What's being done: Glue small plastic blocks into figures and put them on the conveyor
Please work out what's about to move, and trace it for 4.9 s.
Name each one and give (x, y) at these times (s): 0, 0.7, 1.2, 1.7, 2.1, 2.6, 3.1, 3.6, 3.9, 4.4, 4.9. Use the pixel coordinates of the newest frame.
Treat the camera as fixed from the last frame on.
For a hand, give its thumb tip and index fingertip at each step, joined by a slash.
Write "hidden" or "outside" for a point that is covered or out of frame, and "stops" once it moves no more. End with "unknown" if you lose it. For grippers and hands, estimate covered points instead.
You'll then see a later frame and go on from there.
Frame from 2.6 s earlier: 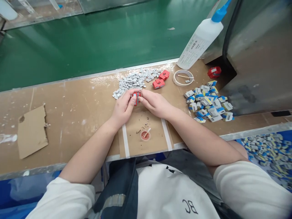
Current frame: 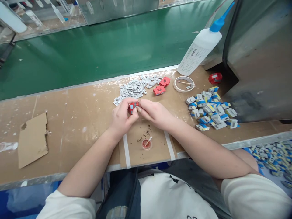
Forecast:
red plastic block figure body: (133, 108) (135, 107) (135, 109) (135, 111) (134, 105) (134, 106) (135, 102) (135, 104) (134, 106) (134, 108) (134, 110)
left hand: (135, 110)/(137, 102) (136, 110)/(138, 101) (136, 111)/(139, 104) (136, 113)/(138, 106) (133, 104)/(135, 99) (134, 106)/(137, 98) (137, 108)/(138, 96) (137, 108)/(140, 99) (136, 110)/(139, 102) (135, 112)/(139, 105) (135, 112)/(138, 107)
right hand: (137, 109)/(143, 112) (138, 110)/(142, 110) (139, 111)/(142, 111) (139, 111)/(144, 114) (142, 104)/(146, 110) (140, 108)/(142, 111) (140, 104)/(143, 104) (140, 109)/(141, 109) (139, 110)/(141, 111) (139, 111)/(142, 111) (138, 112)/(143, 114)

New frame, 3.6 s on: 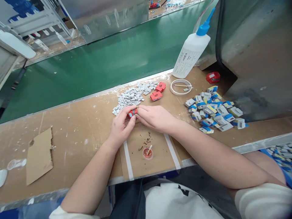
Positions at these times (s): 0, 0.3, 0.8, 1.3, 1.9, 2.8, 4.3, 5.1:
red plastic block figure body: (133, 113) (132, 115) (132, 117) (132, 119) (130, 117) stops
left hand: (134, 117)/(137, 108) (133, 119)/(136, 111) (133, 121)/(136, 113) (133, 121)/(135, 115) (133, 119)/(134, 114) (133, 119)/(135, 114) (134, 121)/(134, 112) (130, 123)/(131, 115)
right hand: (138, 117)/(140, 117) (137, 119)/(139, 119) (136, 120)/(140, 119) (136, 121)/(142, 122) (138, 118)/(140, 119) (136, 118)/(140, 119) (136, 120)/(140, 118) (133, 121)/(137, 118)

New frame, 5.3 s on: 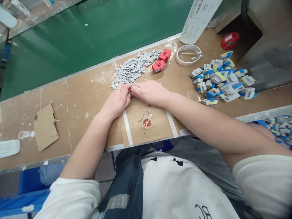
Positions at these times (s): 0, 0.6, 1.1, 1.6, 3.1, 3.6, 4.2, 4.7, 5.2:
red plastic block figure body: (130, 90) (130, 91) (128, 91) (128, 91) (139, 94) (141, 95) stops
thin glue applicator stick: (149, 120) (149, 120) (149, 120) (149, 120) (151, 116) (154, 102) (151, 92) (151, 96) (151, 119)
left hand: (129, 95)/(130, 89) (129, 95)/(131, 89) (128, 96)/(131, 90) (128, 97)/(130, 90) (145, 103)/(143, 87) (145, 104)/(145, 91) (146, 105)/(145, 92) (146, 105)/(145, 92) (147, 104)/(145, 89)
right hand: (133, 94)/(138, 93) (132, 93)/(136, 93) (131, 95)/(134, 93) (131, 95)/(133, 93) (150, 113)/(163, 115) (158, 95)/(169, 105) (151, 88)/(160, 96) (150, 90)/(161, 98) (148, 114)/(161, 115)

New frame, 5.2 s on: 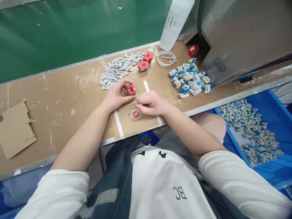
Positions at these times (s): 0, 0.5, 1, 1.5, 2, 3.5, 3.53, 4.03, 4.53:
thin glue applicator stick: (139, 109) (139, 103) (138, 89) (139, 88) (139, 87) (142, 94) (142, 97) (138, 111) (138, 111)
right hand: (136, 106)/(148, 106) (139, 96)/(150, 100) (139, 85)/(147, 93) (142, 83)/(148, 92) (141, 82)/(148, 91) (144, 90)/(152, 97) (144, 93)/(152, 99) (172, 89)/(172, 91) (185, 101)/(184, 98)

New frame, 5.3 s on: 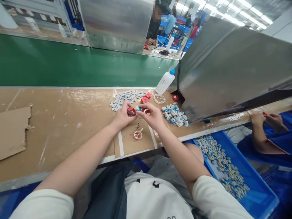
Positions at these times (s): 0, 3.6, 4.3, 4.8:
red plastic block figure body: (131, 111) (126, 111) (129, 106) (131, 116)
grey, blue and yellow block: (138, 109) (133, 104) (139, 98) (135, 107)
left hand: (138, 115)/(130, 109) (126, 104)/(123, 114) unknown
right hand: (137, 112)/(138, 108) (127, 115)/(124, 102) (127, 107)/(126, 99) (133, 120)/(130, 110)

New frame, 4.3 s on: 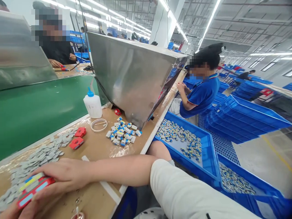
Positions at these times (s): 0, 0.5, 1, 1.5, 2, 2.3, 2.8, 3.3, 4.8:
red plastic block figure body: (36, 192) (41, 216) outside outside outside outside (32, 200) (33, 214) outside
grey, blue and yellow block: (31, 182) (33, 209) outside outside (35, 216) (35, 214) (21, 200) (33, 202) (35, 213)
right hand: (26, 204)/(24, 182) outside/(43, 197) outside/(57, 205) outside/(50, 208) outside/(61, 201) outside/(61, 199) (32, 202)/(43, 195) (25, 213)/(55, 196) outside/(50, 203)

